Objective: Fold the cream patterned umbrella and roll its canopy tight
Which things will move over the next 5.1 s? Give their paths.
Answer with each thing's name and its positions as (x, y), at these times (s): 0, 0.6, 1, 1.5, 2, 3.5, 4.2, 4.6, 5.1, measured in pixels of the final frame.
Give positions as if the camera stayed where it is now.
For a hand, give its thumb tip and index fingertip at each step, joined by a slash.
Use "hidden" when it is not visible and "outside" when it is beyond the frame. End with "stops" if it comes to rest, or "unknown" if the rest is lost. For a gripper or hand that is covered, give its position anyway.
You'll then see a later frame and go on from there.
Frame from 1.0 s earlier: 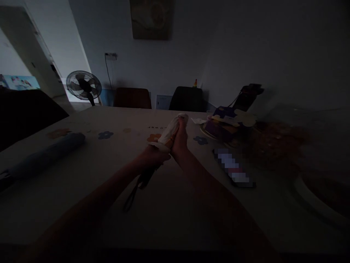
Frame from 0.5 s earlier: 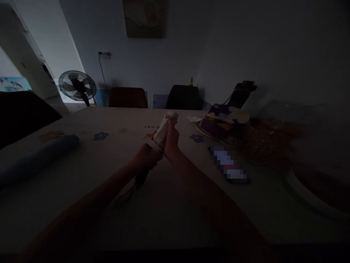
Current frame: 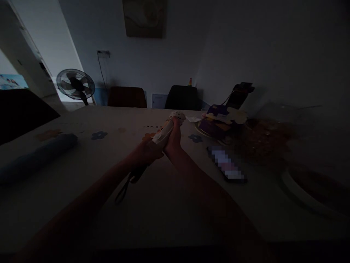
cream patterned folding umbrella: (160, 138) (149, 134) (141, 131) (137, 131) (140, 131) (143, 130) (150, 129) (147, 129) (140, 127)
left hand: (162, 155)/(157, 146) (157, 145)/(151, 144) (149, 140)/(144, 139) (144, 140)/(141, 138) (144, 143)/(140, 134) unknown
right hand: (174, 117)/(166, 125) (151, 121)/(151, 127) (149, 139)/(149, 141) (148, 141)/(148, 143) (154, 135)/(157, 138) (149, 133)/(151, 141) (151, 128)/(157, 135) (150, 127)/(151, 133) (155, 123)/(157, 129)

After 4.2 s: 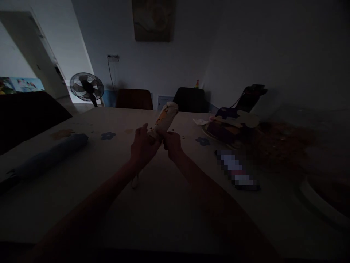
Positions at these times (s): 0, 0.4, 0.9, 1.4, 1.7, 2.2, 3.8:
cream patterned folding umbrella: (157, 131) (155, 130) (148, 129) (151, 136) (151, 138) (151, 140) (162, 148)
left hand: (157, 140)/(147, 124) (158, 139)/(161, 143) (149, 138)/(143, 133) (142, 140)/(145, 132) (144, 142)/(146, 133) (146, 144)/(149, 134) (155, 185)/(135, 144)
right hand: (158, 130)/(164, 137) (158, 129)/(159, 135) (163, 125)/(164, 131) (151, 125)/(154, 134) (151, 130)/(152, 133) (154, 133)/(153, 134) (168, 127)/(167, 130)

